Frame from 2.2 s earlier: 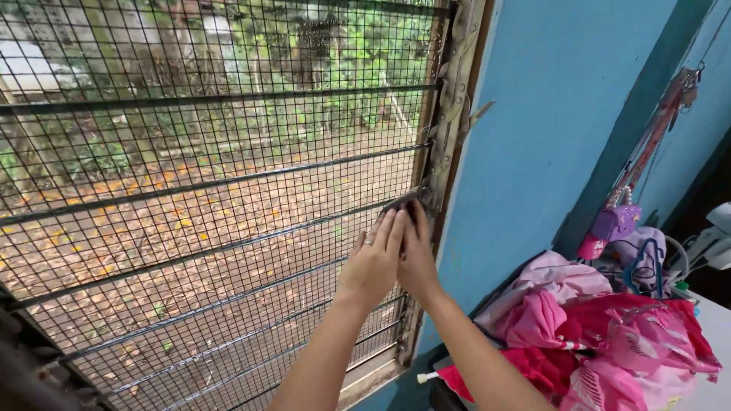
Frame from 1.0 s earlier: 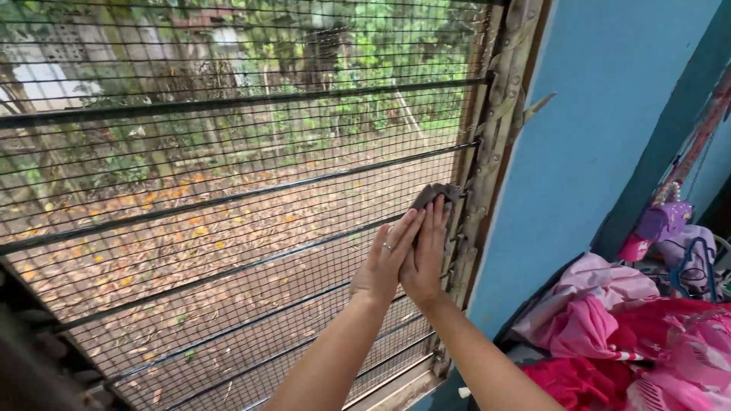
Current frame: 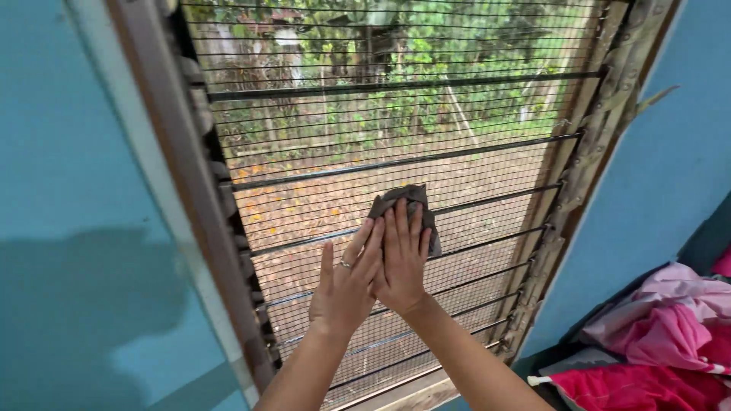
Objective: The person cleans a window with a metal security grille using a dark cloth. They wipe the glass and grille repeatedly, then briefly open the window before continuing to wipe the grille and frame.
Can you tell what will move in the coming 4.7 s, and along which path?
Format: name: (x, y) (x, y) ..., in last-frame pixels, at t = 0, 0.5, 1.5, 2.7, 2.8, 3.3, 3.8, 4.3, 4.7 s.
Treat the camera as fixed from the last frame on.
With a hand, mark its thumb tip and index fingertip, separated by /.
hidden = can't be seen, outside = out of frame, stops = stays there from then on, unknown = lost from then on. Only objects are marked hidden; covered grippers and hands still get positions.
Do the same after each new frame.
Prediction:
dark gray cleaning cloth: (404, 211) (309, 233) (294, 268) (341, 227) (369, 219) (483, 181) (542, 163) stops
left hand: (375, 273)/(371, 238) (287, 298)/(280, 255) (275, 331)/(273, 288) (349, 278)/(332, 238) (373, 273)/(360, 233) (469, 230)/(477, 191) (515, 210)/(537, 174) (531, 198)/(536, 172) (516, 200)/(527, 173)
right hand: (372, 257)/(392, 211) (288, 285)/(289, 236) (288, 329)/(283, 287) (353, 275)/(340, 244) (374, 272)/(365, 238) (469, 239)/(472, 202) (501, 218)/(531, 178) (505, 213)/(533, 175) (517, 201)/(534, 172)

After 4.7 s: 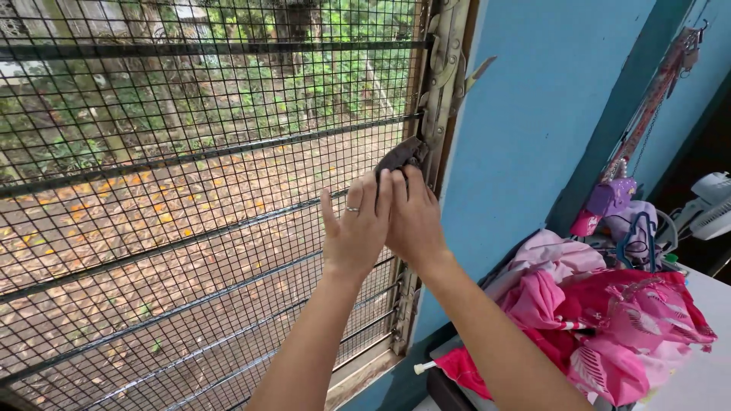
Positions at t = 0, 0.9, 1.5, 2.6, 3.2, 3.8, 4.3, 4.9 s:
dark gray cleaning cloth: (400, 158) (427, 275) (400, 251) (389, 212) (219, 256) (28, 344) outside (111, 352)
left hand: (377, 203)/(381, 174) (407, 295)/(415, 277) (383, 281)/(394, 264) (351, 261)/(379, 228) (189, 326)/(192, 282) outside outside outside/(98, 381)
right hand: (379, 203)/(390, 172) (410, 282)/(431, 264) (390, 257)/(409, 235) (362, 254)/(390, 217) (197, 311)/(207, 256) outside outside outside/(91, 376)

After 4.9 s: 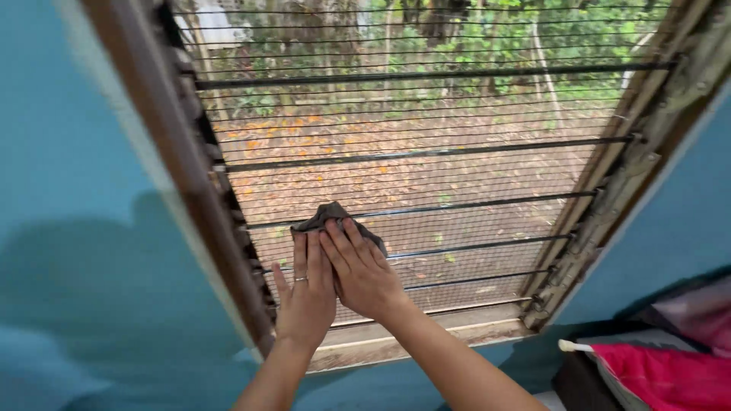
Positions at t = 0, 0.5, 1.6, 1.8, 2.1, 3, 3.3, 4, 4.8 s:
dark gray cleaning cloth: (333, 224) (498, 202) (579, 231) (585, 241) (597, 256) (565, 257) (527, 252) (376, 255) (279, 266)
left hand: (323, 280)/(320, 243) (466, 259)/(484, 221) (548, 269)/(557, 238) (561, 274)/(565, 249) (581, 283)/(583, 271) (510, 269)/(553, 251) (471, 262)/(517, 247) (341, 295)/(354, 264) (284, 320)/(280, 286)
right hand: (336, 270)/(326, 233) (477, 250)/(498, 211) (558, 277)/(579, 246) (567, 282)/(578, 263) (585, 293)/(592, 281) (531, 270)/(569, 248) (504, 264)/(525, 237) (360, 278)/(366, 251) (286, 303)/(272, 272)

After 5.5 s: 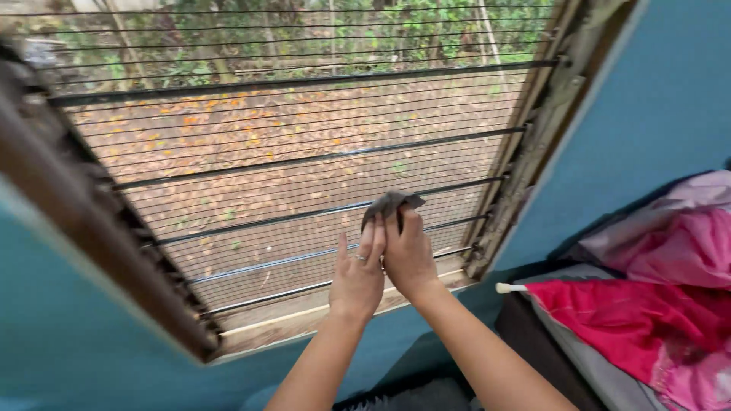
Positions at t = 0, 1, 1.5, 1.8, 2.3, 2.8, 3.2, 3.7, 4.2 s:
dark gray cleaning cloth: (391, 208) (469, 254) (479, 227) (476, 228) (431, 232) (333, 251) (243, 263) (202, 282) (304, 260)
left hand: (371, 268)/(374, 235) (448, 275)/(456, 256) (439, 247)/(458, 232) (434, 241)/(447, 233) (396, 249)/(403, 239) (290, 277)/(308, 258) (215, 303)/(222, 292) (231, 324)/(207, 305) (316, 305)/(310, 283)
right hand: (383, 234)/(386, 202) (450, 271)/(479, 245) (454, 248)/(480, 223) (451, 244)/(477, 223) (409, 246)/(432, 224) (319, 271)/(325, 243) (234, 294)/(229, 260) (209, 319)/(203, 303) (311, 294)/(302, 274)

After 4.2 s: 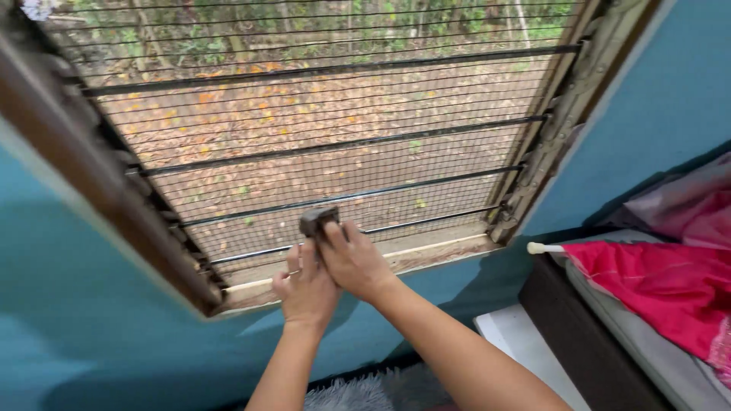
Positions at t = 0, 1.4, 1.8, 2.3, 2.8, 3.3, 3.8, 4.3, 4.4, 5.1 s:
dark gray cleaning cloth: (320, 223) (471, 247) (473, 235) (481, 229) (429, 237) (340, 253) (235, 271) (256, 265) (275, 262) (426, 235)
left hand: (333, 269)/(326, 247) (453, 250)/(444, 247) (463, 251)/(468, 260) (459, 239)/(467, 238) (410, 251)/(416, 244) (324, 270)/(327, 258) (230, 296)/(233, 267) (273, 281)/(262, 266) (292, 276)/(281, 262) (447, 246)/(426, 239)
right hand: (327, 256)/(318, 236) (471, 256)/(488, 236) (480, 239)/(506, 220) (468, 244)/(494, 217) (418, 256)/(438, 220) (332, 277)/(347, 238) (224, 301)/(226, 258) (267, 284)/(262, 256) (287, 280)/(283, 253) (443, 248)/(444, 223)

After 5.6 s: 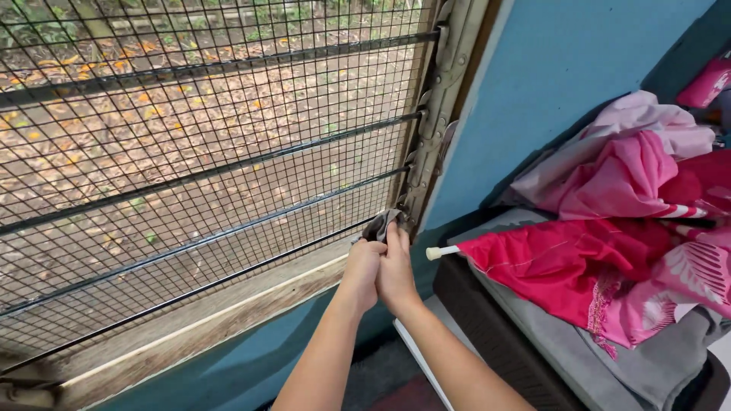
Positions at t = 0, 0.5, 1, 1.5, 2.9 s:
dark gray cleaning cloth: (384, 226) (372, 244) (369, 297) outside outside
left hand: (384, 246)/(385, 240) (353, 254)/(365, 254) (348, 303)/(358, 296) outside/(375, 400) outside
right hand: (375, 243)/(389, 217) (362, 262)/(370, 237) (363, 313)/(380, 274) outside outside

